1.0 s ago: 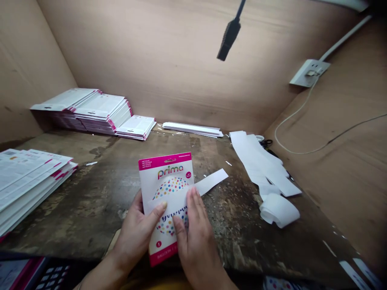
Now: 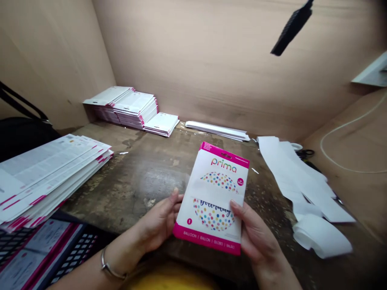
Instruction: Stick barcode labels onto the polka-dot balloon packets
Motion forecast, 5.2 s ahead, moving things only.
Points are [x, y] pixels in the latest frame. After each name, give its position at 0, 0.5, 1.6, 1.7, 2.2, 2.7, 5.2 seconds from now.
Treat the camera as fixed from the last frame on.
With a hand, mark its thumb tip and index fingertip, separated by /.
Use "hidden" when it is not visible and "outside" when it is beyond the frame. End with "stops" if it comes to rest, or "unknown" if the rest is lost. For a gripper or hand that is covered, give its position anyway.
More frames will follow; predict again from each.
bundle of pink polka-dot balloon packets: [214, 195] [203, 206] [201, 202] stops
white paper strip: [212, 195] [195, 197] [201, 200] [200, 200] [199, 202] [198, 200] [199, 203]
left hand: [181, 189]/[193, 199] [177, 189]/[177, 192] [190, 195]/[189, 198] [189, 195]/[189, 196] [190, 195]/[189, 197] [189, 195]/[189, 196] [185, 212]/[193, 202]
right hand: [229, 201]/[220, 190] [214, 204]/[208, 196] [183, 226]/[188, 198] [181, 227]/[185, 196] [177, 253]/[188, 203] [182, 246]/[179, 208] [305, 240]/[301, 237]

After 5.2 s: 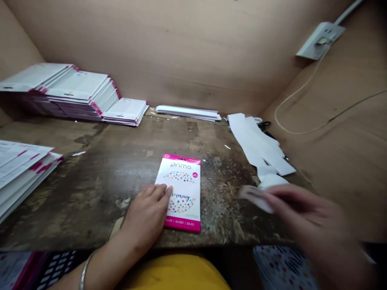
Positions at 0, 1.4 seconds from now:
small white sticker label: [255, 197] [179, 187]
right hand: [266, 199]/[263, 197] [179, 188]/[184, 189]

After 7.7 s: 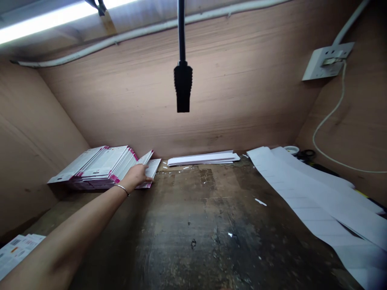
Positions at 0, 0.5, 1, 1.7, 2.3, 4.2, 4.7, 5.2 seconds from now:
bundle of pink polka-dot balloon packets: [143, 163] [144, 162] [175, 195] outside outside outside stops
left hand: [150, 173]/[148, 169] [149, 172]/[147, 167] [156, 203]/[172, 186] outside/[126, 258] outside [189, 164]/[188, 160] [186, 160]/[185, 158] [195, 173]/[195, 173]

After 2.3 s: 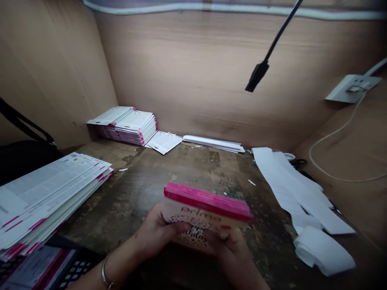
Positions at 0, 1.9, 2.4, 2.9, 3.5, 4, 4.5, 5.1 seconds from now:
bundle of pink polka-dot balloon packets: [203, 222] [193, 221] stops
white paper strip: hidden hidden hidden [238, 150] [228, 206] [214, 210] [204, 209] [201, 213]
left hand: [191, 225]/[195, 217] [204, 142]/[203, 139] [201, 139]/[200, 137] [212, 147]/[211, 148] [199, 195]/[191, 170] [194, 200]/[191, 201] [187, 247]/[192, 236] [185, 244]/[190, 234]

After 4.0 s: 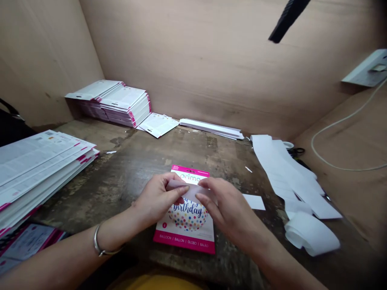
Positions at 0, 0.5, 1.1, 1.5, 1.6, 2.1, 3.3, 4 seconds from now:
bundle of pink polka-dot balloon packets: [187, 208] [187, 208] [187, 208] [187, 208] [187, 208] [187, 208] [183, 211] [181, 215]
white paper strip: [209, 196] [198, 194] [195, 198] [239, 210] [229, 207] [229, 207] [217, 211] [205, 199]
left hand: [188, 186]/[185, 186] [179, 232]/[185, 221] [177, 230]/[182, 219] [177, 228]/[182, 220] [176, 227]/[182, 220] [174, 184]/[172, 181] [182, 196]/[175, 184] [178, 198]/[166, 186]
right hand: [203, 191]/[203, 191] [195, 188]/[200, 198] [190, 191]/[196, 201] [194, 199]/[188, 187] [190, 211]/[184, 195] [189, 218]/[183, 199] [218, 198]/[225, 196] [221, 198]/[219, 207]

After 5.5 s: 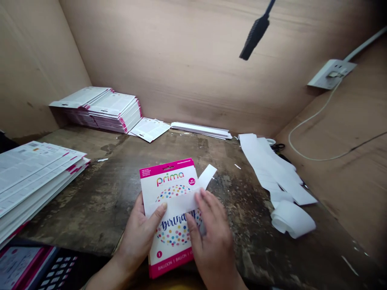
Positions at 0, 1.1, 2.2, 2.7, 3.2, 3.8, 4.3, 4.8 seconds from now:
bundle of pink polka-dot balloon packets: [174, 217] [182, 220] [179, 211] stops
white paper strip: [190, 198] [184, 212] [178, 201] [179, 205] [167, 196] [170, 198] [173, 201] [176, 202]
left hand: [169, 201]/[159, 189] [173, 205]/[165, 190] [155, 193]/[157, 198] [163, 201]/[165, 206] [160, 193]/[159, 199] [164, 197]/[165, 198] [165, 199]/[165, 199] [165, 201]/[167, 200]
right hand: [189, 218]/[193, 196] [198, 209]/[190, 200] [189, 200]/[187, 196] [190, 213]/[190, 197] [154, 226]/[160, 197] [156, 232]/[156, 204] [163, 241]/[154, 216] [162, 245]/[162, 208]

